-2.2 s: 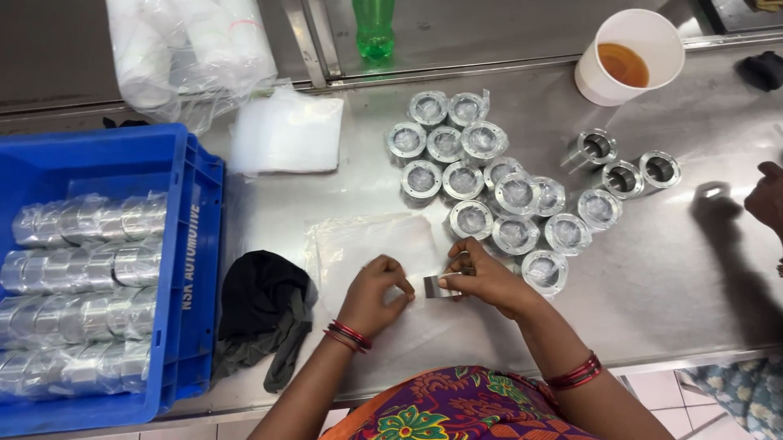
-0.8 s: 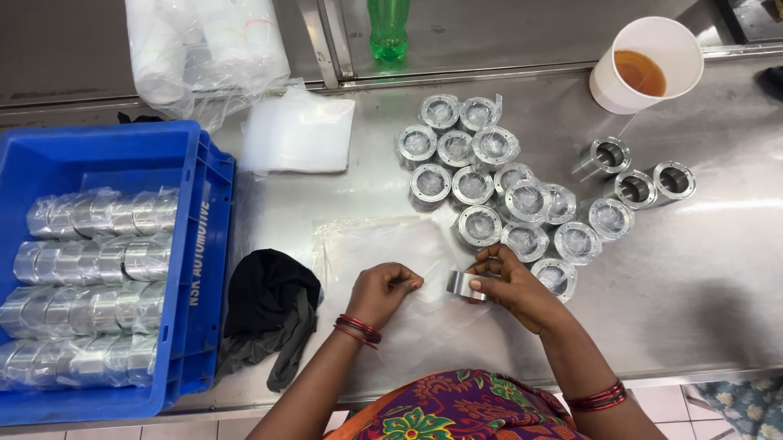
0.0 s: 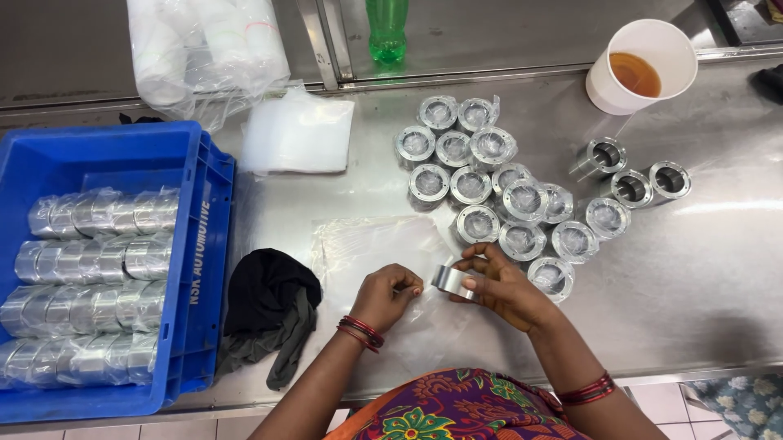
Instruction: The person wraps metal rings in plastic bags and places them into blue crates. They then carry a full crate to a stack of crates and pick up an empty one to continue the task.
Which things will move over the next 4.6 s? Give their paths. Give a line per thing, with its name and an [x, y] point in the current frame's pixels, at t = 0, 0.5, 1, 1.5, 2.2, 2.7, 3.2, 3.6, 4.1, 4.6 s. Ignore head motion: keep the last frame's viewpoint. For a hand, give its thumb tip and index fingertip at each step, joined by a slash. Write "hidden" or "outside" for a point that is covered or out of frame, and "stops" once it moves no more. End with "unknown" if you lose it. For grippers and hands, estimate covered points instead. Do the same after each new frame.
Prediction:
shiny metal ring: [454, 282] [450, 276] [445, 269] [516, 286] [558, 206] hidden hidden hidden hidden hidden
clear plastic bag: [434, 306] [437, 292] [443, 303] [512, 298] [558, 206] hidden hidden hidden hidden hidden
stack of wrapped metal rings: hidden hidden hidden hidden [606, 217] [651, 298] [648, 261] [264, 235] [82, 174] [96, 176]
left hand: [418, 289]/[417, 288] [420, 272]/[419, 276] [430, 287]/[426, 263] [510, 302]/[500, 282] [567, 229]/[558, 179] [592, 247]/[592, 225] [609, 262]/[582, 220] [276, 226]/[269, 195] [93, 147]/[92, 146] [100, 176]/[109, 178]
right hand: [466, 280]/[462, 255] [458, 282]/[455, 257] [433, 282]/[444, 266] [505, 296]/[506, 279] [606, 243]/[607, 190] [628, 313]/[634, 262] [640, 277]/[638, 234] [303, 241]/[322, 181] [130, 146]/[144, 141] [138, 174]/[180, 182]

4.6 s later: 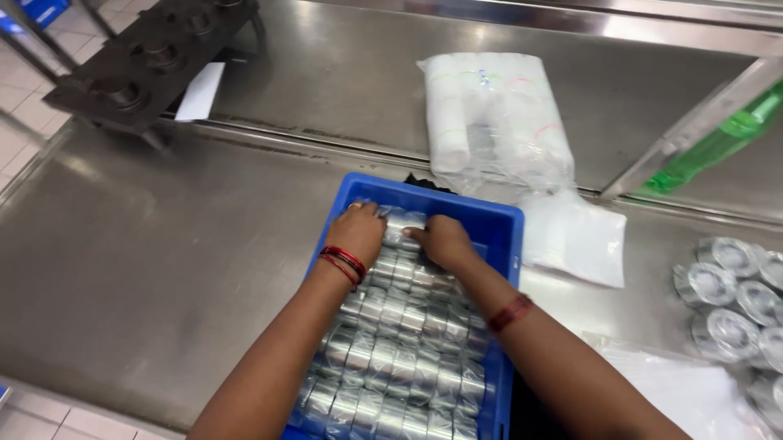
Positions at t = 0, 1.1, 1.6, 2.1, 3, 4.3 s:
stack of wrapped metal rings: [399, 229] hidden hidden hidden [373, 227] hidden
stack of wrapped metal rings: hidden outside outside outside [458, 245] hidden
blue crate full of wrapped rings: [410, 318] [410, 318] [410, 318] [410, 318] [410, 318] [415, 296]
left hand: [381, 224]/[379, 226] outside outside outside [440, 275]/[456, 220] outside
right hand: [404, 228]/[427, 243] outside outside outside [457, 273]/[473, 213] [425, 187]/[446, 185]

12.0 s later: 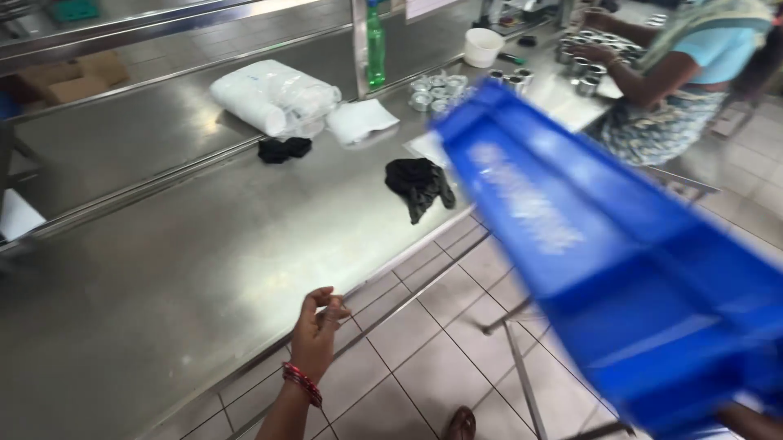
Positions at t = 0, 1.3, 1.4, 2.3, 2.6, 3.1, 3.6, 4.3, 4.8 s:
blue plastic crate: [612, 263] [332, 178] stops
stack of wrapped metal rings: hidden [455, 114] [455, 114] [455, 114] [459, 113] [441, 104] [443, 109] [363, 213] [366, 256]
left hand: [339, 306]/[337, 294] [292, 205]/[250, 188] [321, 180]/[285, 160] [452, 132]/[432, 118] [455, 120]/[433, 102] [430, 110]/[422, 99] [438, 112]/[407, 111] [333, 185]/[330, 211] [343, 233]/[353, 241]
right hand: [663, 407]/[681, 330] [502, 148]/[496, 141] [503, 148]/[501, 127] [484, 117]/[484, 85] [480, 103]/[474, 92] [458, 102]/[447, 84] [441, 107]/[429, 91] [366, 176]/[359, 189] [364, 202]/[368, 223]

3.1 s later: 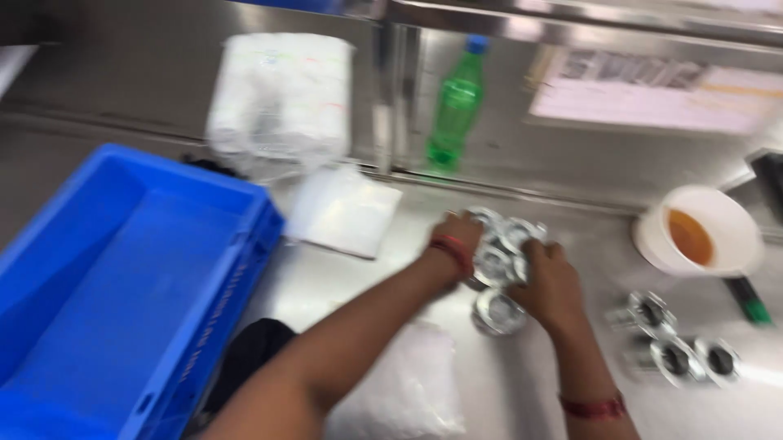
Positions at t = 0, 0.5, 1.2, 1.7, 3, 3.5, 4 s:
stack of wrapped metal rings: [495, 263] [513, 261] [158, 354] [135, 395] hidden hidden [59, 392]
stack of wrapped metal rings: hidden hidden hidden hidden [501, 274] [512, 250] [503, 265]
left hand: [464, 261]/[474, 233] [463, 278]/[436, 231] [104, 308]/[144, 309] [138, 347]/[148, 362] [447, 305]/[465, 263] [496, 266]/[490, 215] [469, 277]/[491, 242]
right hand: [510, 291]/[525, 248] [529, 249]/[539, 211] [159, 330]/[152, 332] [117, 365]/[158, 370] [481, 304]/[533, 287] [511, 289]/[532, 245] [508, 292]/[526, 253]

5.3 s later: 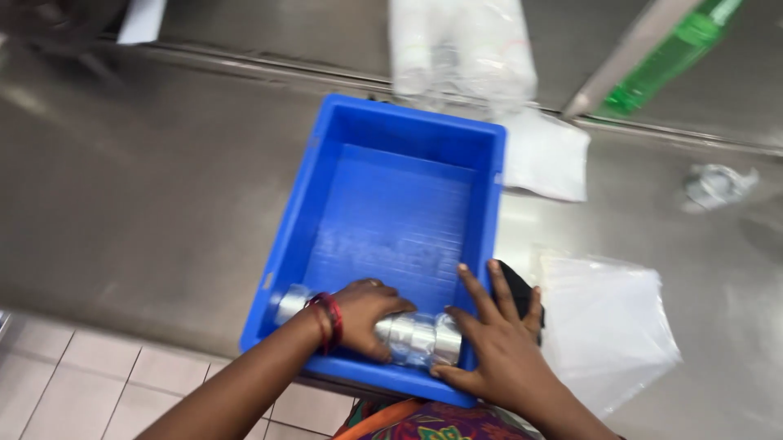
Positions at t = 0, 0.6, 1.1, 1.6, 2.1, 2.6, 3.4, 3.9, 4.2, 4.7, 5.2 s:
stack of wrapped metal rings: [416, 337] [380, 325] stops
plastic-wrapped metal ring: [716, 186] [711, 184] [655, 184] stops
shiny metal ring: outside outside outside [770, 374] [735, 353] [703, 334] [710, 247] stops
clear plastic bag: hidden hidden [662, 324] [686, 344] [726, 351] [697, 354] [710, 247] stops
shiny metal ring: outside outside outside outside outside outside outside outside [727, 346] [739, 329] [728, 327]
clear plastic bag: hidden hidden hidden hidden hidden hidden [702, 339] [717, 343] [733, 352] [752, 353] [742, 336]
left hand: [383, 364]/[413, 313] [609, 360]/[611, 327] [677, 378]/[683, 345] [706, 334]/[703, 336] [753, 345]/[752, 340] [731, 349]/[739, 325] [715, 346]/[708, 337] [732, 349]/[724, 341] [737, 337]/[733, 333] [754, 334]/[752, 333] [745, 337]/[743, 306]
right hand: [425, 367]/[444, 306] [701, 207]/[758, 164] outside [773, 390]/outside [769, 354]/[743, 338] [714, 340]/[724, 337] outside outside [768, 354]/[752, 324] [727, 341]/[739, 319] [727, 334]/[734, 331]

